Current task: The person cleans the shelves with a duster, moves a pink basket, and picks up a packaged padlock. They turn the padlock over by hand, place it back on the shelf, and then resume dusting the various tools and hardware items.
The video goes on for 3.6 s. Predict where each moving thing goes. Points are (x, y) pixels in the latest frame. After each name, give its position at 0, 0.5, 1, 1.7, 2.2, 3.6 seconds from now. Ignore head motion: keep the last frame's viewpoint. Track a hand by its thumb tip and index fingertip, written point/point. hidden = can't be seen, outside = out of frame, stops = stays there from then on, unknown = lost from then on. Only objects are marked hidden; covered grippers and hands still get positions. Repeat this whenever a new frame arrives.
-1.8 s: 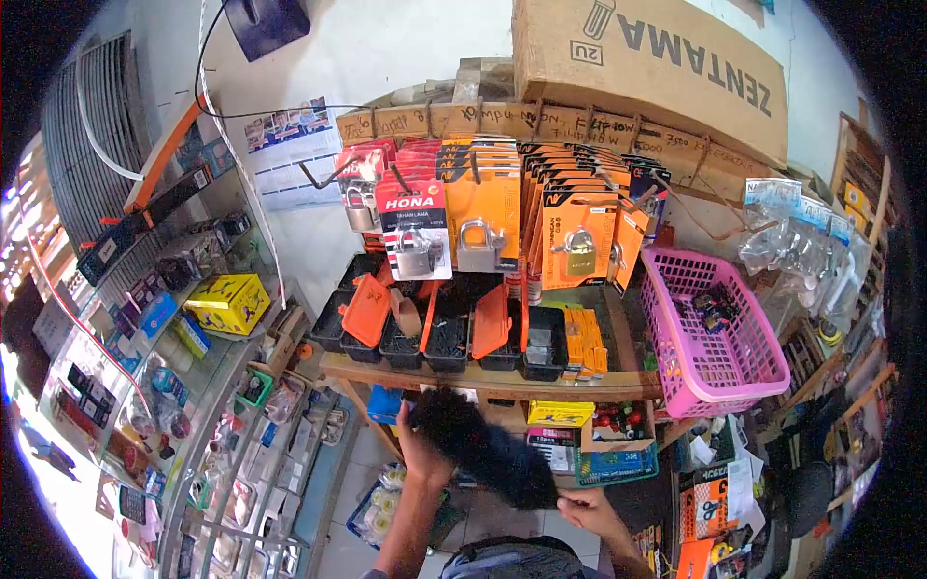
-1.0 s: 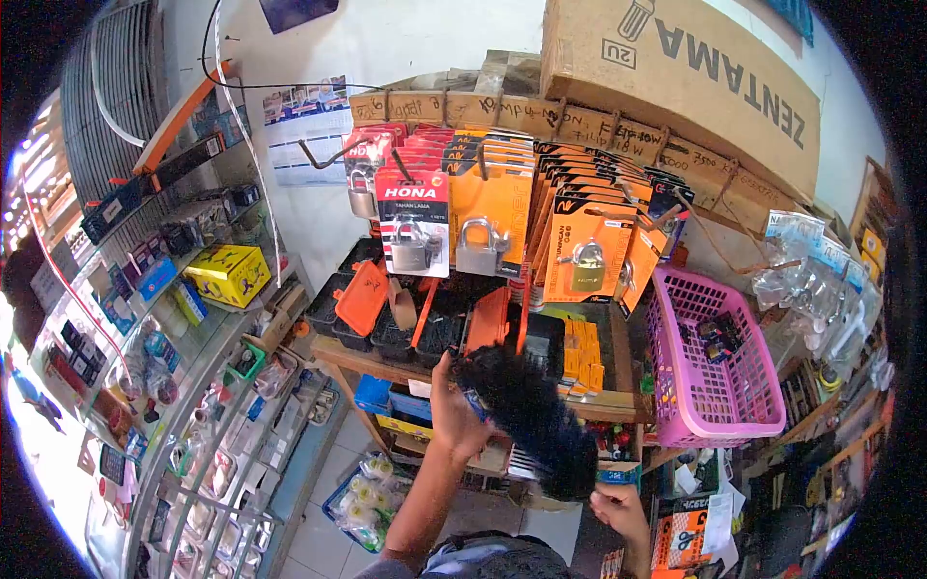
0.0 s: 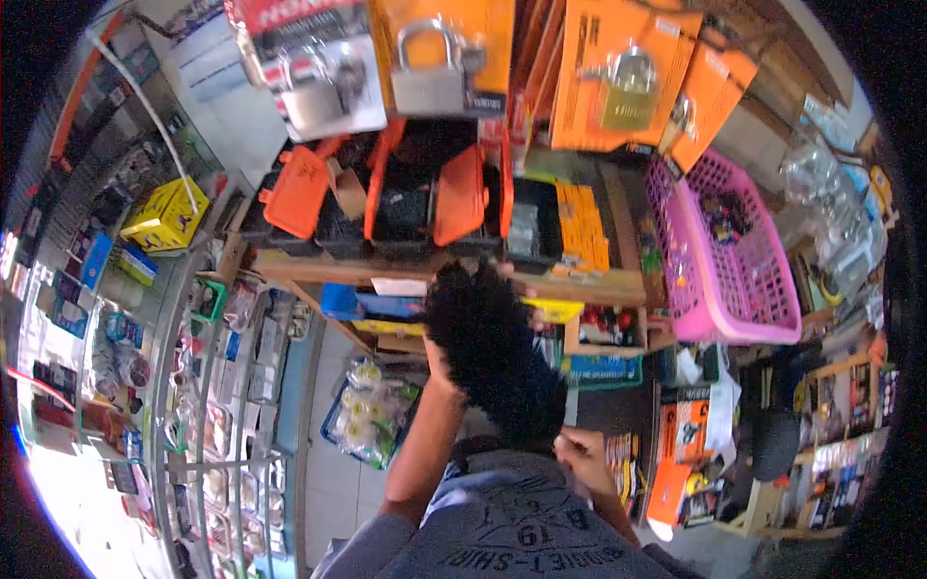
black feather duster with pink handle: (504, 369) (513, 392) (554, 404) (603, 449) (633, 453) (628, 445)
left hand: (431, 282)/(502, 266) (448, 320)/(507, 300) (531, 386)/(589, 343) (596, 408)/(631, 386) (641, 386)/(668, 380) (605, 382)/(634, 367)
right hand: (559, 439)/(562, 453) (557, 471)/(558, 478) (606, 477)/(611, 481) (651, 487)/(648, 485) (671, 498)/(669, 489) (672, 486)/(665, 477)

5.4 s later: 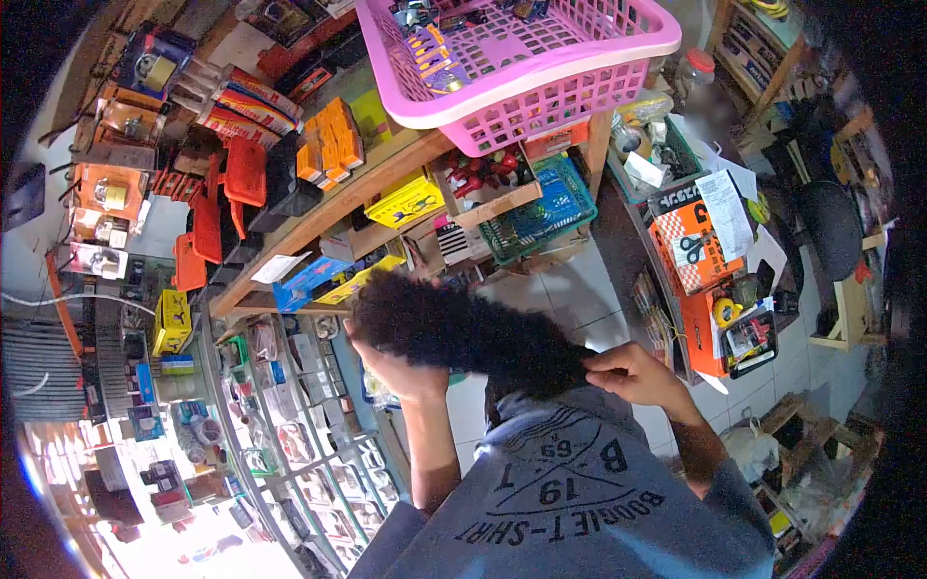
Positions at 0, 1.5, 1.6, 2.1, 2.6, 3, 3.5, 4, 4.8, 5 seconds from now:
black feather duster with pink handle: (485, 337) (373, 384) (381, 378) (396, 368) (442, 331) (476, 279) (474, 298) (463, 324) (414, 341) (405, 384)
brass padlock in dark blue pack: hidden (283, 412) (277, 402) (301, 380) (339, 335) (380, 289) hidden hidden (347, 363) (336, 353)
left hand: (353, 323)/(379, 274) (255, 397)/(270, 376) (256, 394)/(265, 384) (273, 368)/(289, 335) (313, 322)/(333, 285) (349, 276)/(373, 238) (347, 267)/(369, 230) (348, 320)/(364, 284) (321, 355)/(333, 322) (312, 371)/(317, 339)
right hand: (588, 383)/(582, 366) (431, 456)/(439, 449) (428, 463)/(436, 468) (454, 435)/(463, 431) (522, 373)/(523, 366) (569, 330)/(559, 303) (573, 335)/(560, 331) (561, 348)/(549, 341) (484, 360)/(481, 353) (472, 395)/(490, 400)

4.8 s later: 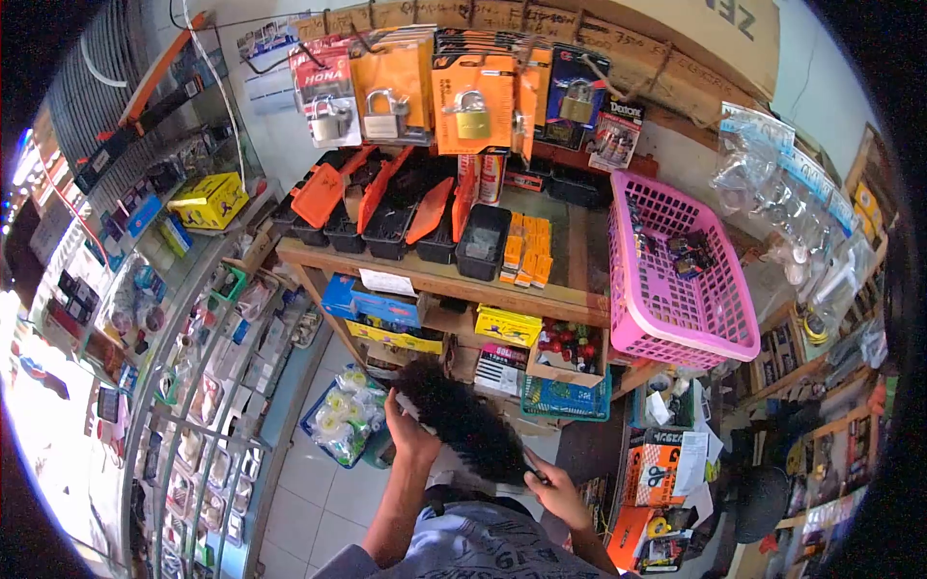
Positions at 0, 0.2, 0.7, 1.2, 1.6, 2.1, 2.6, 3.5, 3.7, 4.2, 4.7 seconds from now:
black feather duster with pink handle: (471, 431) (436, 457) (433, 424) (413, 439) (423, 407) (427, 414) (413, 418) (479, 389) (573, 317) (584, 258) (583, 266)
brass padlock in dark blue pack: (411, 411) (405, 397) (380, 402) (376, 382) (360, 393) (364, 389) (372, 391) (386, 394) (386, 403) (378, 426) (400, 409)
left hand: (393, 388)/(424, 372) (362, 391)/(390, 371) (353, 371)/(385, 357) (340, 375)/(368, 361) (323, 363)/(356, 349) (327, 360)/(362, 342) (315, 370)/(349, 352) (354, 371)/(385, 364) (355, 381)/(385, 376) (351, 411)/(378, 404) (372, 389)/(404, 389)
right hand: (524, 476)/(517, 469) (495, 496)/(503, 506) (480, 470)/(481, 482) (466, 480)/(472, 490) (460, 484)/(462, 478) (473, 466)/(481, 480) (464, 463)/(471, 479) (518, 463)/(513, 462) (559, 411)/(584, 376) (564, 322)/(574, 293) (557, 367)/(579, 330)

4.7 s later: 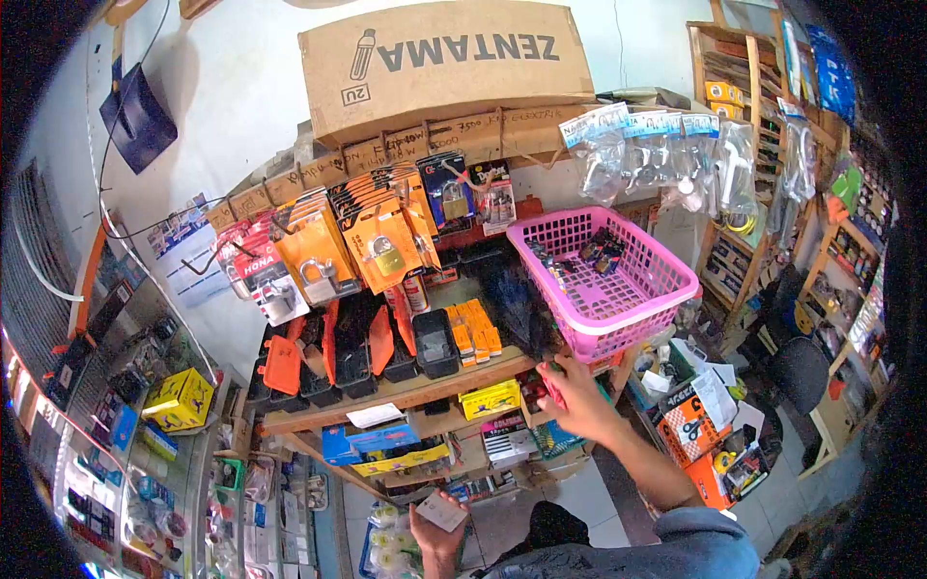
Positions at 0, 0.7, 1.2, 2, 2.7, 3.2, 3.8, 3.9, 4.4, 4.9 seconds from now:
brass padlock in dark blue pack: (442, 512) (534, 323) (500, 214) (504, 212) (482, 227) (453, 199) stops
brass padlock in dark blue pack: hidden hidden hidden hidden hidden hidden hidden hidden (599, 257) (611, 278)
left hand: (409, 506)/(436, 492) (521, 376)/(511, 312) (484, 240)/(495, 236) (486, 236)/(502, 248) (490, 305)/(490, 301) (424, 505)/(437, 502) (474, 566)/(479, 566) (475, 556)/(477, 557) (527, 572)/(527, 574) (520, 564)/(521, 567)
right hand: (544, 403)/(545, 367) (554, 319)/(545, 327) (528, 217)/(517, 222) (542, 202)/(529, 210) (507, 225)/(502, 230) (477, 195)/(477, 201) (603, 267)/(609, 262) (602, 259)/(604, 250) (621, 271)/(601, 253) (621, 274)/(613, 268)

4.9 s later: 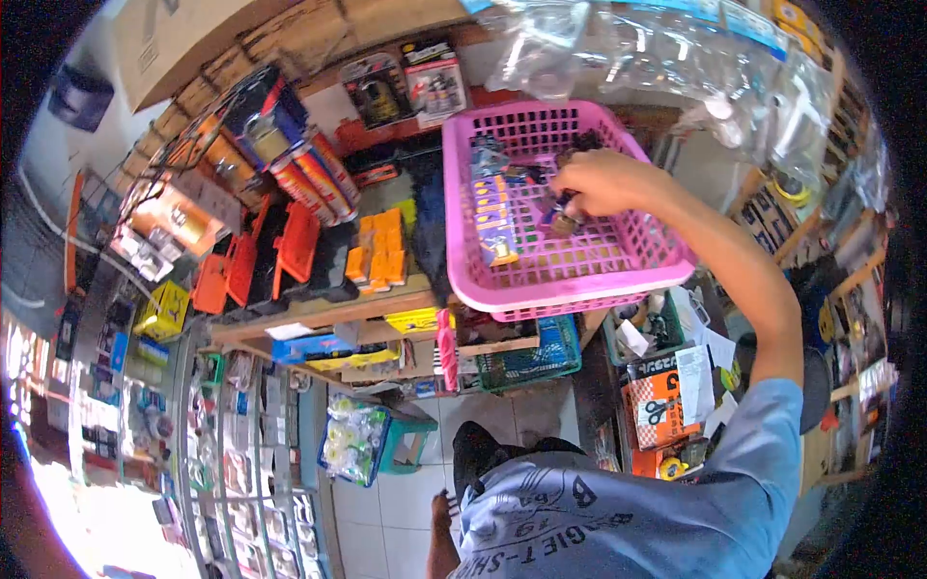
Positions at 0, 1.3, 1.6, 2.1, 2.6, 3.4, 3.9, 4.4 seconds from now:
black feather duster with pink handle: (432, 239) (432, 239) (431, 254) (438, 296) (422, 444) (396, 429) (388, 442) (383, 435)
brass padlock in dark blue pack: (561, 214) (434, 458) (400, 445) (384, 451) (343, 440) (317, 432) (299, 408) hidden
left hand: (444, 489)/(448, 490) (409, 439)/(456, 442) (377, 434)/(399, 420) (359, 444)/(372, 433) (319, 432)/(330, 413) (290, 420)/(305, 395) stops
right hand: (576, 213)/(569, 200) (468, 398)/(496, 380) (458, 315)/(428, 327) (436, 379)/(432, 379) (483, 476)/(496, 463) (474, 474)/(475, 473) (468, 475)/(476, 484) (461, 471)/(472, 482)

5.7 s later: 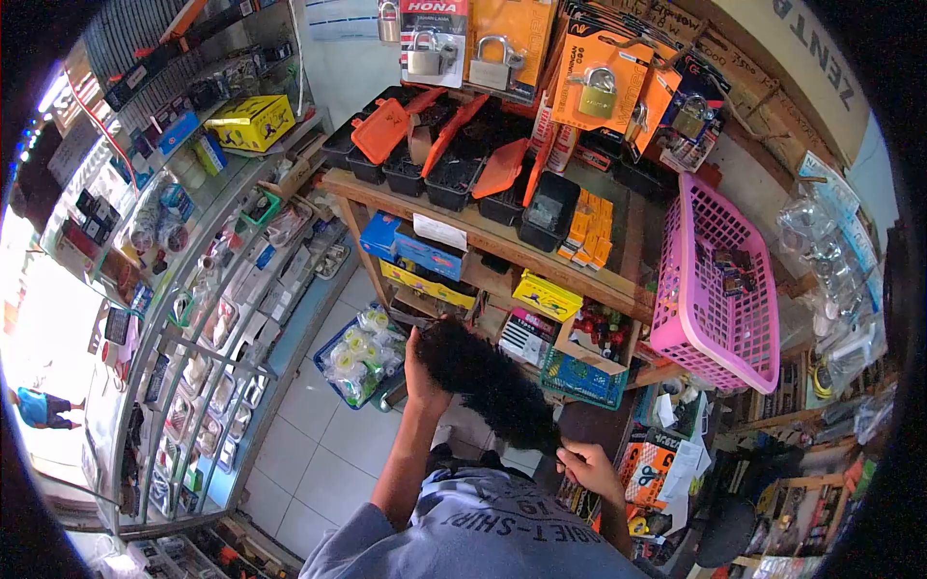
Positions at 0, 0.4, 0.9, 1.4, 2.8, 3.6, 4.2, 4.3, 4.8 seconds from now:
black feather duster with pink handle: (497, 388) (497, 382) (489, 386) (476, 389) (421, 398) (452, 370) (472, 368) (472, 377) (472, 402)
left hand: (416, 328)/(449, 315) (418, 327)/(454, 315) (414, 328)/(450, 310) (400, 337)/(432, 318) (363, 328)/(395, 312) (422, 338)/(455, 320) (413, 332)/(448, 319) (403, 326)/(439, 311) (400, 335)/(437, 322)
right hand: (560, 451)/(558, 464) (556, 450)/(547, 447) (553, 450)/(548, 441) (540, 451)/(532, 445) (479, 457)/(476, 443) (486, 446)/(481, 450) (504, 455)/(506, 441) (512, 459)/(515, 445) (511, 479)/(514, 487)

